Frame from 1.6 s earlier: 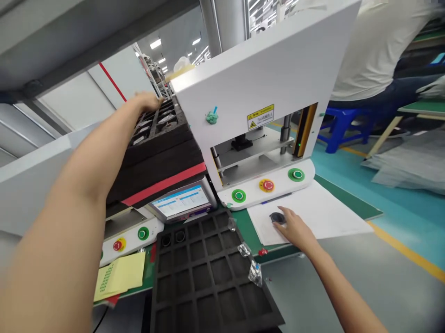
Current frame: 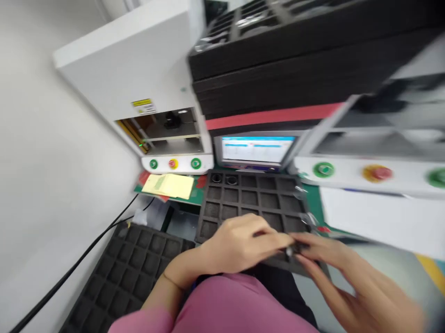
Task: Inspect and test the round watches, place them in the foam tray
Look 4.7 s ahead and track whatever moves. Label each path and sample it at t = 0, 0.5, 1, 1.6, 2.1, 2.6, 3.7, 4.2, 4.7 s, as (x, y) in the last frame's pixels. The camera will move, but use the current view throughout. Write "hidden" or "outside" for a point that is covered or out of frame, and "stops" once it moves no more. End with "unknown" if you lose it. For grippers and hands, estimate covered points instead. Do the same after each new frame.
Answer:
round black watch: (296, 249) (294, 246) (292, 244) (260, 212) (255, 209) (276, 220) hidden (253, 179) (253, 179)
clear plastic film piece: (300, 192) (300, 192) (300, 192) (300, 192) (309, 192) (281, 223) hidden hidden hidden
clear plastic film piece: (309, 219) (309, 219) (309, 219) (309, 219) (309, 219) (309, 219) (309, 219) (311, 213) (231, 172)
clear plastic film piece with blue tab: (318, 237) (318, 237) (318, 237) (318, 237) (318, 237) (318, 237) (318, 237) (325, 233) (338, 249)

